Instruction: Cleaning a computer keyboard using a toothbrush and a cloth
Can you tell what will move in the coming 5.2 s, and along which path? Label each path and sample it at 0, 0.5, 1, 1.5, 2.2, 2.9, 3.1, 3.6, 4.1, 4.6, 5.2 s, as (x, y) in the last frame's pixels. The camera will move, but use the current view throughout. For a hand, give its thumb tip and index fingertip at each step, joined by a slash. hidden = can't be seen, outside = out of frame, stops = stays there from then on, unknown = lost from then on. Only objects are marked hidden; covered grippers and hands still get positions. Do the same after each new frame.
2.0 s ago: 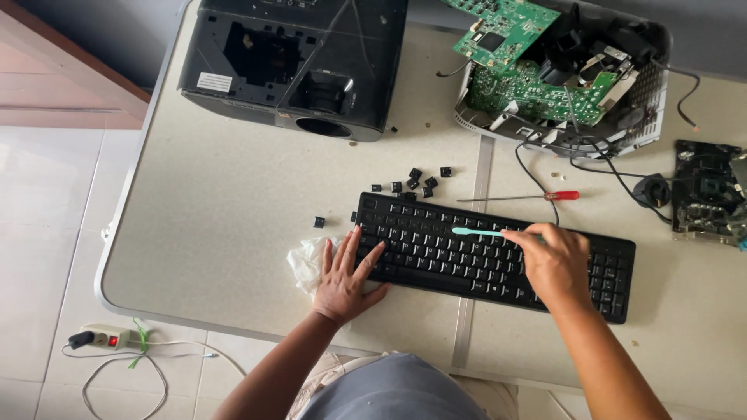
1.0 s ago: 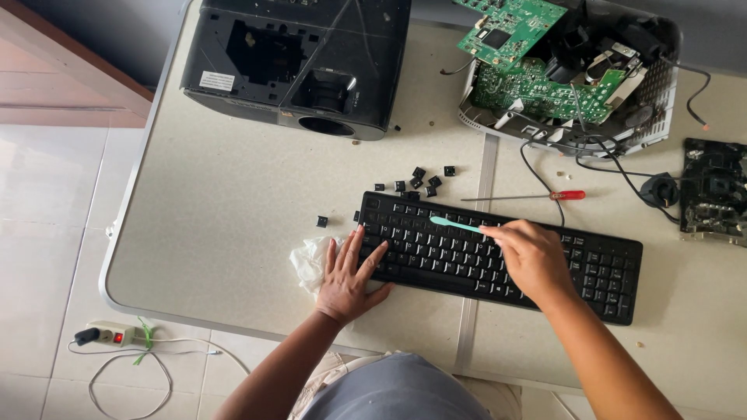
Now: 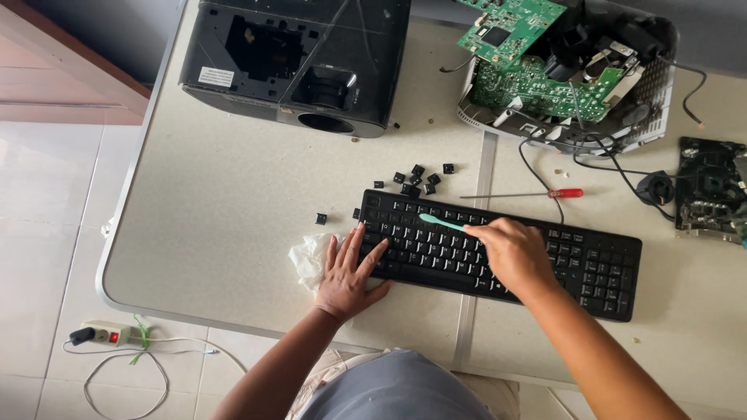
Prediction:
mint green toothbrush: (460, 228) (459, 213) (467, 230) (441, 226) (442, 226) (462, 227) (461, 226) (475, 225) (482, 228) (507, 241) (461, 231)
right hand: (487, 238)/(469, 232) (489, 227)/(472, 216) (499, 239)/(477, 235) (465, 231)/(448, 229) (466, 236)/(449, 230) (498, 239)/(474, 230) (494, 239)/(470, 229) (511, 239)/(485, 228) (518, 246)/(494, 232) (537, 254)/(517, 243) (481, 239)/(465, 228)

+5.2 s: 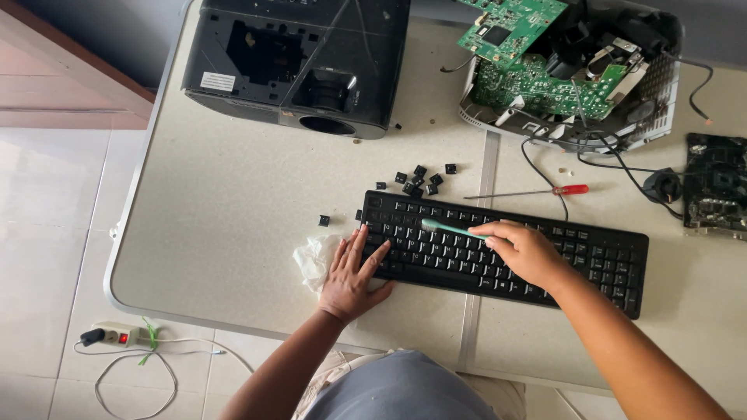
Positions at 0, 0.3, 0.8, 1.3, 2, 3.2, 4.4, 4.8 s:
mint green toothbrush: (465, 232) (500, 237) (511, 232) (533, 251) (484, 262) (395, 230) hidden (432, 309)
crumpled white cloth: (314, 262) (314, 262) (314, 262) (314, 262) (314, 262) (314, 262) (434, 290) (484, 237)
left hand: (395, 283)/(389, 242) (394, 283)/(389, 242) (394, 284)/(389, 244) (382, 283)/(364, 243) (380, 281)/(363, 244) (381, 283)/(365, 243) (417, 277)/(421, 272) (399, 292)/(362, 229)
right hand: (485, 240)/(468, 229) (525, 245)/(511, 237) (535, 241)/(520, 232) (549, 285)/(545, 258) (491, 294)/(489, 272) (412, 256)/(402, 238) (416, 304)/(428, 249) (500, 246)/(485, 228)

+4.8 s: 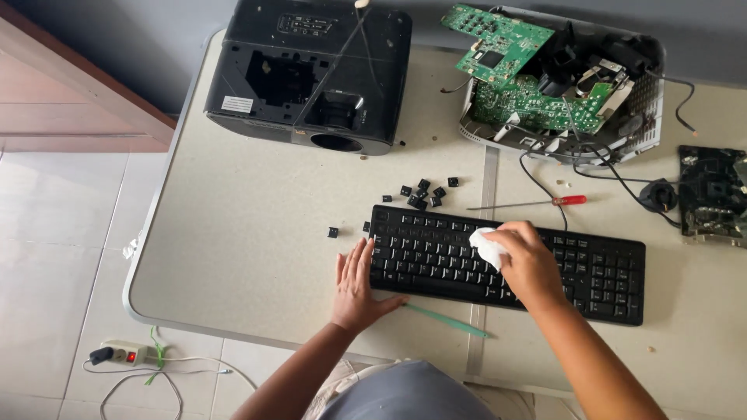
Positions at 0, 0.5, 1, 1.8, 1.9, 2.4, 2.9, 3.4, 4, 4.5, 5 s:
mint green toothbrush: (446, 320) (446, 320) (446, 320) (446, 320) (446, 320) (438, 320) (432, 238) (422, 234) (424, 229) (420, 231) (426, 226)
crumpled white cloth: (488, 247) (386, 238) (387, 227) (427, 237) (419, 283) (347, 284) (358, 277) stops
left hand: (407, 301)/(371, 241) (406, 296)/(374, 245) (407, 295)/(374, 243) (407, 297)/(375, 246) (404, 316)/(379, 257) (361, 286)/(354, 277) (388, 294)/(366, 259) stops
right hand: (503, 256)/(488, 238) (399, 236)/(384, 230) (391, 227)/(376, 220) (450, 240)/(432, 242) (426, 284)/(416, 269) (457, 330)/(448, 321) (450, 249)/(439, 239) (448, 243)/(436, 237) (447, 233)/(437, 231) (443, 233)/(434, 232) (449, 233)/(438, 229)

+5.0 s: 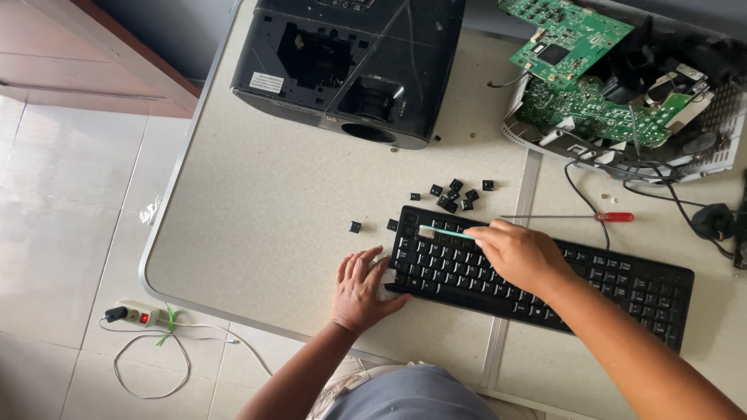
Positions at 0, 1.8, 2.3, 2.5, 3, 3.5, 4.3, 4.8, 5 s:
mint green toothbrush: (460, 234) (431, 291) (568, 274) (552, 268) (546, 263) (485, 254) (459, 252) (456, 236) (439, 264)
crumpled white cloth: (384, 275) (308, 281) stops
left hand: (410, 296)/(389, 259) (257, 321)/(252, 311) unknown
right hand: (482, 241)/(470, 235) (450, 306)/(437, 279) (597, 292)/(573, 271) (585, 284)/(559, 263) (573, 274)/(548, 254) (512, 270)/(488, 250) (487, 254)/(464, 246) (476, 257)/(462, 234) (462, 286)/(447, 264)

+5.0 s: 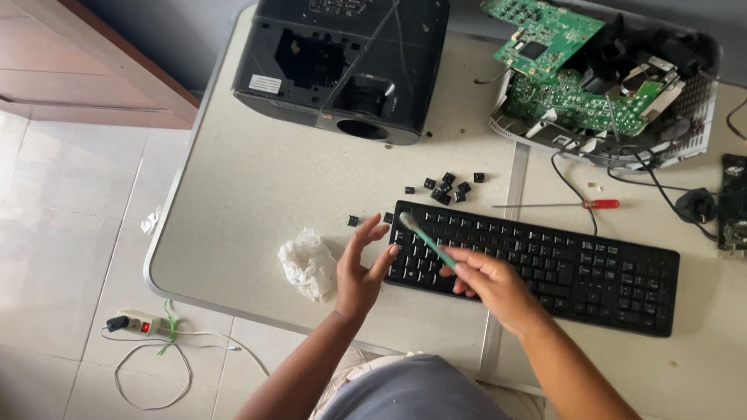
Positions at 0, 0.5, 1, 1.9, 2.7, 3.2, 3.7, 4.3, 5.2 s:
mint green toothbrush: (434, 246) (454, 253) (437, 240) (451, 314) (455, 315) stops
crumpled white cloth: (308, 264) (308, 264) (308, 264) (308, 264) (469, 289) (473, 291) (426, 226) (394, 219) (410, 231)
left hand: (397, 249)/(378, 219) (343, 214)/(343, 213) (418, 294)/(389, 243) (321, 273)/(315, 248) (450, 302)/(449, 268) (438, 303)/(433, 277) (412, 296)/(384, 238) (411, 292)/(375, 237) (412, 290)/(400, 251)
right hand: (458, 270)/(443, 250) (476, 275)/(464, 254) (463, 251)/(444, 240) (473, 328)/(455, 315) (467, 297)/(453, 287) (485, 299)/(465, 273) (434, 252)/(417, 232) (406, 236)/(391, 224) (419, 245)/(401, 239)

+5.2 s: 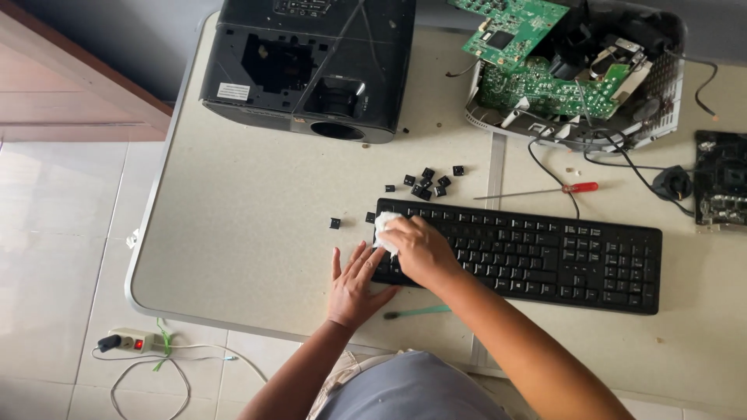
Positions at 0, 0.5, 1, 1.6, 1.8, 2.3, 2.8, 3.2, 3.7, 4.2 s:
mint green toothbrush: (432, 309) (432, 309) (432, 309) (428, 318) (434, 290) (433, 215) (428, 216) (406, 229) (414, 235) (425, 236)
crumpled white cloth: (388, 231) (463, 236) (357, 255) (358, 273) (365, 268) stops
left hand: (397, 289)/(382, 251) (397, 289)/(383, 247) (383, 292)/(337, 249) (373, 279)/(365, 252) (389, 279)/(364, 242) (390, 279)/(369, 254) stops
right hand: (400, 244)/(382, 239) (471, 245)/(464, 234) (369, 270)/(355, 253) (455, 314)/(453, 311) (465, 297)/(464, 292) (456, 229)/(453, 223) (446, 227)/(441, 217) (432, 235)/(423, 222) (439, 237)/(431, 226) (452, 239)/(443, 230)

